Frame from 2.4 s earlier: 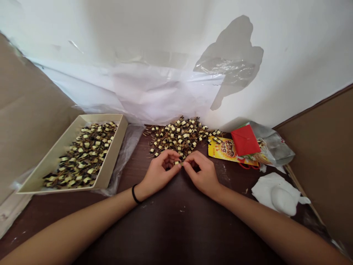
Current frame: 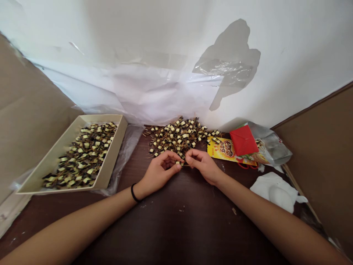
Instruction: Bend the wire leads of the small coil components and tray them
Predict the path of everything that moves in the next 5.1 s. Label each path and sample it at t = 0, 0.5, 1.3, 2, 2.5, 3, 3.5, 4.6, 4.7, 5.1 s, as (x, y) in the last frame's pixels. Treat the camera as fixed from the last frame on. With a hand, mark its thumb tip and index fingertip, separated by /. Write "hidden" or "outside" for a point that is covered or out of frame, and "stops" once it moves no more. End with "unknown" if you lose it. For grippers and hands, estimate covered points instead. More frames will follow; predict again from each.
left hand: (182, 165)/(180, 161) (183, 166)/(182, 162) (181, 164)/(177, 157) (181, 163)/(178, 157) (184, 168)/(174, 162) (183, 164)/(179, 158) (183, 167)/(175, 163) (180, 161)/(170, 157) (181, 161)/(170, 157) (182, 162)/(170, 162)

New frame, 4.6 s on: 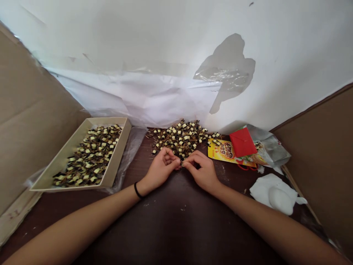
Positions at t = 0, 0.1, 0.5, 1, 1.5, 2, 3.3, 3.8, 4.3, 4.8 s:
left hand: (182, 161)/(172, 157) (182, 161)/(173, 158) (183, 162)/(172, 162) (184, 164)/(174, 163) (183, 166)/(174, 163) (183, 164)/(175, 162) (182, 161)/(174, 160) (183, 165)/(174, 165) (183, 162)/(176, 161) (181, 159)/(177, 155)

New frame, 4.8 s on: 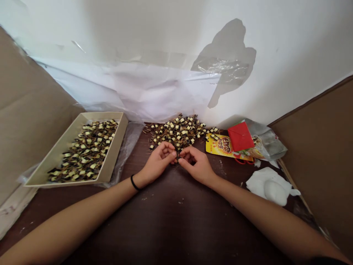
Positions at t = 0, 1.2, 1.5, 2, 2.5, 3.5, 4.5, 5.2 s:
left hand: (178, 153)/(174, 150) (182, 159)/(178, 153) (183, 160)/(178, 154) (184, 161)/(179, 156) (182, 160)/(179, 154) (182, 162)/(179, 158) stops

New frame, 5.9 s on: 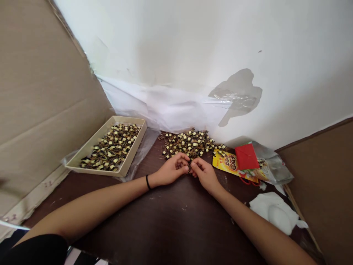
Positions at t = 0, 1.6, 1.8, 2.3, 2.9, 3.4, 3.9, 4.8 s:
small yellow coil with wire leads: hidden hidden (124, 120) (178, 171) (182, 180) (182, 180) (182, 181) (182, 183)
left hand: (192, 169)/(190, 162) (133, 133)/(133, 132) (128, 122)/(129, 120) (179, 174)/(180, 172) (181, 184)/(182, 178) (181, 180)/(181, 172) (181, 180)/(183, 174) (182, 184)/(181, 175)
right hand: (190, 162)/(192, 169) (190, 164)/(189, 163) (190, 164)/(188, 164) (192, 170)/(187, 167) (186, 178)/(184, 180) (188, 179)/(185, 181) (188, 180)/(183, 182) (186, 178)/(183, 179)

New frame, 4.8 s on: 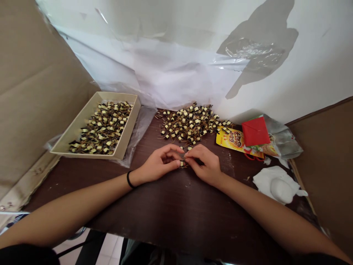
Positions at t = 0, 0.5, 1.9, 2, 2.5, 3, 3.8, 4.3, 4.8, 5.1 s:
small yellow coil with wire leads: (183, 163) (183, 163) (181, 156) (181, 156) (181, 160) (182, 159) (181, 155) (182, 157) (179, 155) (179, 154)
left hand: (183, 164)/(182, 154) (183, 165)/(182, 153) (182, 158)/(179, 146) (182, 160)/(181, 148) (186, 165)/(183, 160) (186, 163)/(180, 158) (187, 158)/(179, 156) (186, 158)/(180, 157) (182, 153)/(175, 154) (182, 153)/(175, 154)
right hand: (187, 157)/(184, 159) (188, 156)/(185, 158) (184, 156)/(184, 155) (185, 155)/(187, 156) (186, 153)/(187, 154) (185, 156)/(185, 157) (187, 152)/(188, 157) (186, 156)/(184, 160) (184, 159)/(178, 160) (182, 160)/(176, 161)

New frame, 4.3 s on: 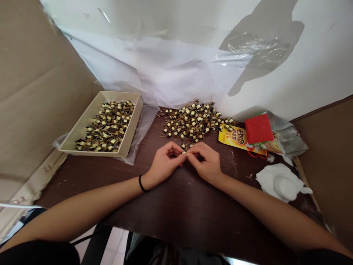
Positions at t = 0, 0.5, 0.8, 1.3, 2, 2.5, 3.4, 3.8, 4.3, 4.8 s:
small yellow coil with wire leads: (184, 154) (182, 152) (181, 151) (178, 146) (193, 143) (191, 148) (193, 144) (191, 146) (190, 148) (191, 149)
left hand: (189, 155)/(182, 154) (184, 150)/(177, 151) (185, 150)/(178, 151) (179, 148)/(177, 140) (191, 146)/(190, 141) (186, 145)/(187, 150) (188, 156)/(190, 160) (185, 139)/(188, 141) (189, 142)/(189, 148) (190, 146)/(188, 150)
right hand: (188, 153)/(187, 157) (187, 156)/(180, 157) (185, 157)/(179, 158) (187, 154)/(183, 155) (193, 147)/(193, 139) (191, 149)/(191, 145) (197, 144)/(196, 141) (194, 146)/(194, 142) (191, 149)/(192, 145) (189, 149)/(193, 149)

